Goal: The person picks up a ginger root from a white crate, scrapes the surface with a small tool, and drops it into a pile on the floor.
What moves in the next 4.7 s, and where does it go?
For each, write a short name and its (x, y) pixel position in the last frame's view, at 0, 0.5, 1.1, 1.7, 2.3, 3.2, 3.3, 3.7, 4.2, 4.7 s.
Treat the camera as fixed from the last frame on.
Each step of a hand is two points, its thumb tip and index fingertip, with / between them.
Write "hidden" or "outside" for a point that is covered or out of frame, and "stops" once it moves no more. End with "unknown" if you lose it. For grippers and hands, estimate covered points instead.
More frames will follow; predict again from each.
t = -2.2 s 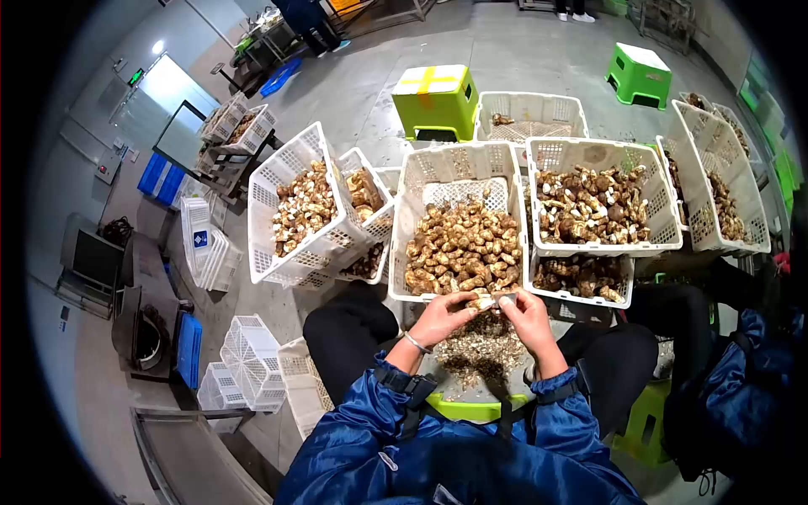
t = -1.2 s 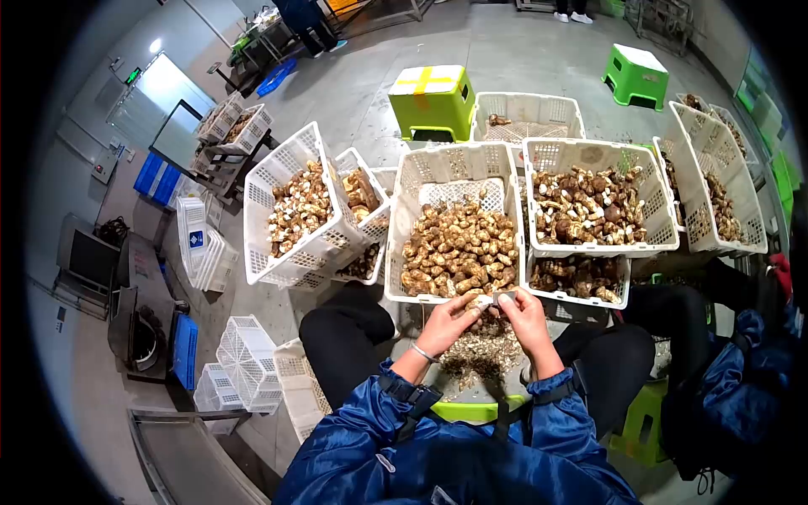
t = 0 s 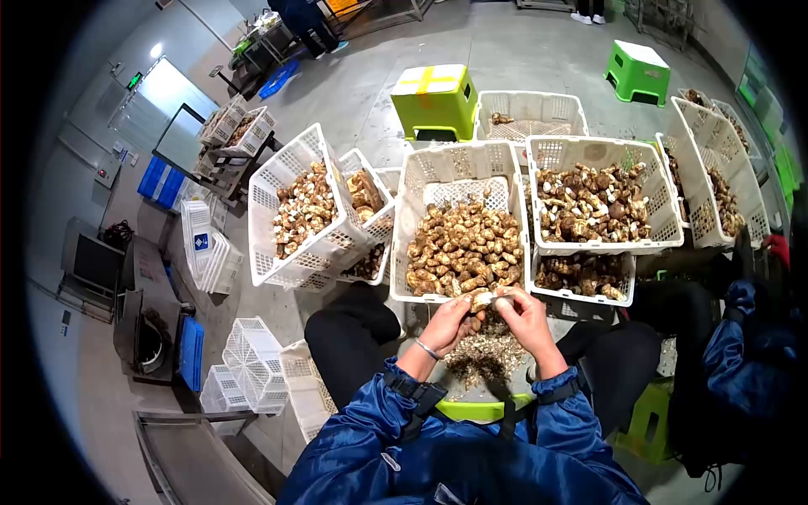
small scraping knife: (499, 295) (500, 296) (497, 298) (507, 291) (507, 290) (512, 291) (506, 295) (515, 287) (513, 289) (504, 296)
brown ginger-like root: hidden hidden hidden hidden (458, 255) (480, 299) (480, 299) (489, 294) (482, 297) (482, 303)
left hand: (468, 297)/(483, 294) (465, 299)/(480, 306) (466, 299)/(480, 304) (431, 248)/(431, 246) (466, 257)/(464, 250) (488, 305)/(480, 291) (486, 305)/(479, 291) (480, 297)/(483, 289) (485, 308)/(478, 291) (481, 305)/(480, 301)
right hand: (497, 301)/(495, 297) (499, 301)/(494, 299) (499, 305)/(498, 302) (507, 296)/(510, 300) (504, 295)/(508, 300) (512, 294)/(509, 296) (509, 300)/(509, 296) (514, 294)/(508, 288) (513, 296)/(507, 290) (507, 300)/(502, 296)

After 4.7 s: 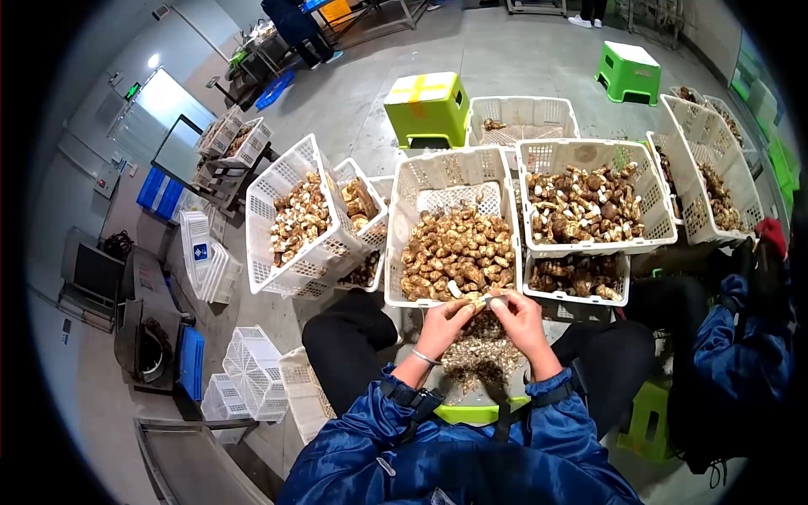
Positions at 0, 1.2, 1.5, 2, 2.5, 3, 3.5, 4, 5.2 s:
small scraping knife: (492, 298) (480, 305) (513, 287) (497, 294) (490, 291) (495, 290) (490, 294) (497, 293) (491, 297)
brown ginger-like root: (472, 306) (462, 318) (372, 254) hidden hidden hidden hidden hidden hidden
brown ginger-like root: hidden hidden hidden (449, 280) (464, 289) (474, 297) stops
left hand: (470, 308)/(470, 303) (457, 307)/(475, 313) (352, 245)/(380, 241) (459, 285)/(447, 283) (460, 295)/(461, 288) (469, 309)/(464, 298) (467, 309)/(465, 299) (469, 315)/(469, 305) (465, 309)/(467, 305)
right hand: (495, 302)/(490, 298) (485, 308)/(483, 303) (510, 290)/(507, 293) (495, 297)/(497, 300) (488, 297)/(487, 290) (494, 296)/(494, 298) (490, 299)/(487, 293) (495, 297)/(492, 301) (489, 305)/(489, 306)

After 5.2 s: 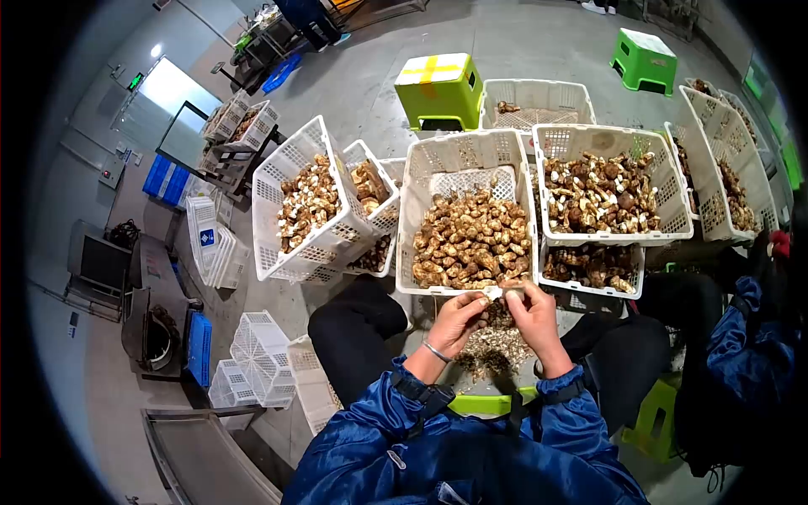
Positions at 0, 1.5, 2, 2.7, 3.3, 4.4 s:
small scraping knife: (510, 289) (485, 320) (475, 324) (477, 312) (487, 297) (484, 310)
brown ginger-like root: (490, 294) (456, 328) (455, 333) hidden hidden hidden
brown ginger-like root: hidden hidden hidden (445, 239) (477, 290) (466, 318)
left hand: (482, 300)/(484, 297) (452, 341)/(454, 334) (452, 345)/(454, 340) (446, 253)/(452, 245) (457, 283)/(469, 277) (465, 326)/(463, 308)
right hand: (508, 297)/(508, 298) (485, 327)/(477, 322) (476, 328)/(475, 327) (476, 318)/(482, 322) (484, 304)/(487, 307) (482, 317)/(478, 314)

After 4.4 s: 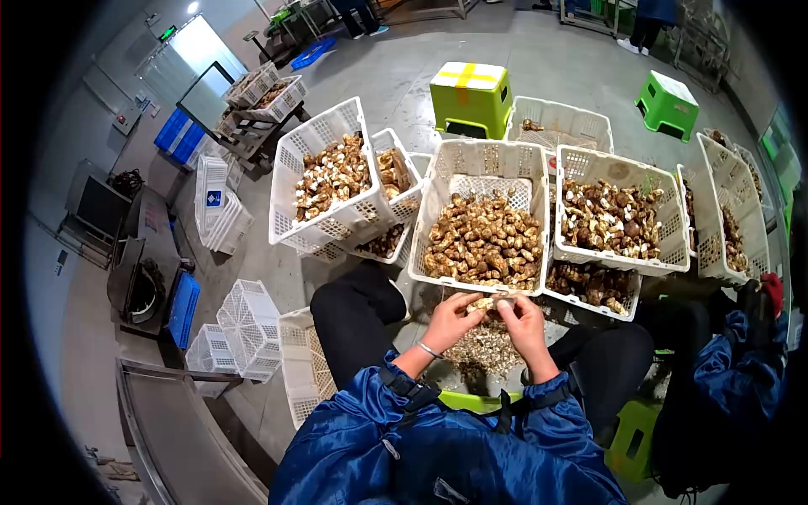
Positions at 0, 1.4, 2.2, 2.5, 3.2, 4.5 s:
small scraping knife: (502, 297) (488, 309) (501, 293) stops
brown ginger-like root: hidden hidden hidden (448, 223) (485, 295) (481, 298)
left hand: (481, 311)/(480, 295) (468, 297)/(477, 306) (445, 250)/(437, 243) (450, 236)/(453, 233) (484, 301)/(482, 285) (480, 305)/(475, 291)

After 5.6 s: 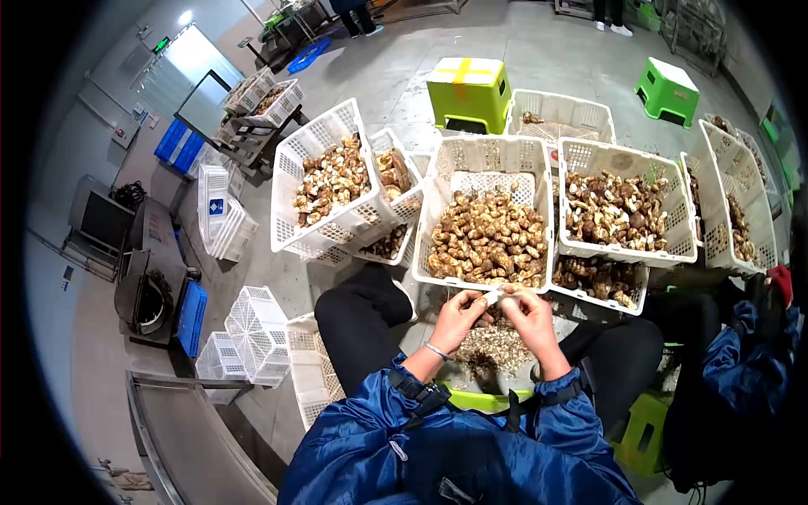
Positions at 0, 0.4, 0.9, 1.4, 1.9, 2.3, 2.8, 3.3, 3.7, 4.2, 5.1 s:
small scraping knife: (504, 294) (511, 292) (508, 294) (502, 297) (497, 319) (502, 308) (491, 307) (496, 301) stops
brown ginger-like root: (489, 299) (490, 302) (489, 299) (489, 301) (474, 303) (359, 198) hidden hidden hidden hidden hidden
brown ginger-like root: hidden hidden hidden hidden hidden hidden hidden (468, 269) (474, 298) (479, 310) (482, 311)
left hand: (483, 300)/(485, 297) (478, 301)/(486, 295) (486, 306)/(485, 297) (479, 300)/(485, 301) (467, 297)/(479, 305) (341, 203)/(365, 198) (478, 266)/(475, 256) (458, 262)/(465, 259) (469, 310)/(465, 294) (480, 315)/(472, 301) (470, 307)/(478, 307)
right hand: (506, 302)/(505, 301) (511, 298)/(508, 293) (509, 301)/(509, 303) (503, 301)/(507, 299) (495, 324)/(497, 314) (502, 311)/(502, 308) (492, 313)/(497, 315) (496, 303)/(500, 306) stops

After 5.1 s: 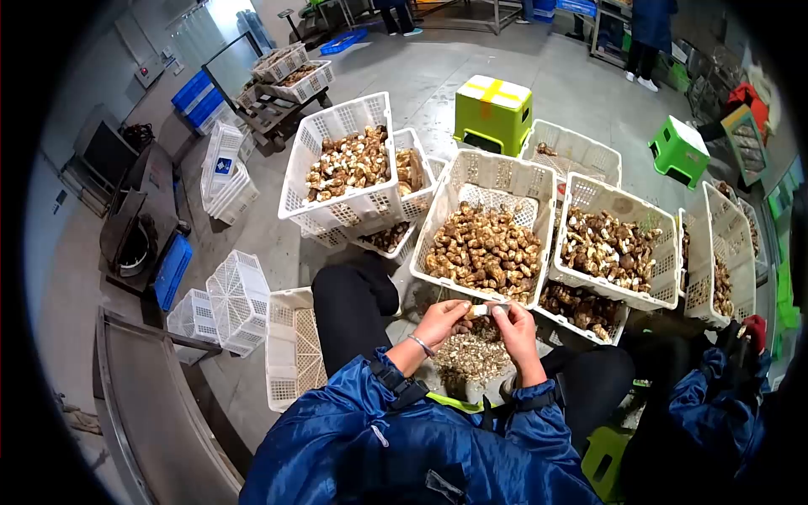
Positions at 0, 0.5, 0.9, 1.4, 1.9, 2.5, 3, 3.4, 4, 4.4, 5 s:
brown ginger-like root: (476, 311) (474, 309) (477, 311) (476, 312) (477, 309) (473, 307) (478, 307) (477, 310) (474, 311) (448, 263) hidden
left hand: (466, 304)/(473, 306) (469, 310)/(471, 300) (466, 306)/(473, 310) (468, 309)/(474, 306) (470, 312)/(475, 307) (464, 308)/(469, 301) (471, 312)/(475, 304) (472, 315)/(473, 304) (465, 307)/(476, 308) (439, 254)/(447, 256) (443, 257)/(444, 255)
right hand: (495, 307)/(489, 307) (492, 313)/(489, 312) (495, 310)/(492, 312) (492, 313)/(488, 309) (496, 309)/(491, 310) (491, 314)/(488, 307) (489, 314)/(491, 310) (490, 312)/(487, 309) (488, 316)/(490, 310) (502, 309)/(500, 307) (492, 307)/(501, 318)

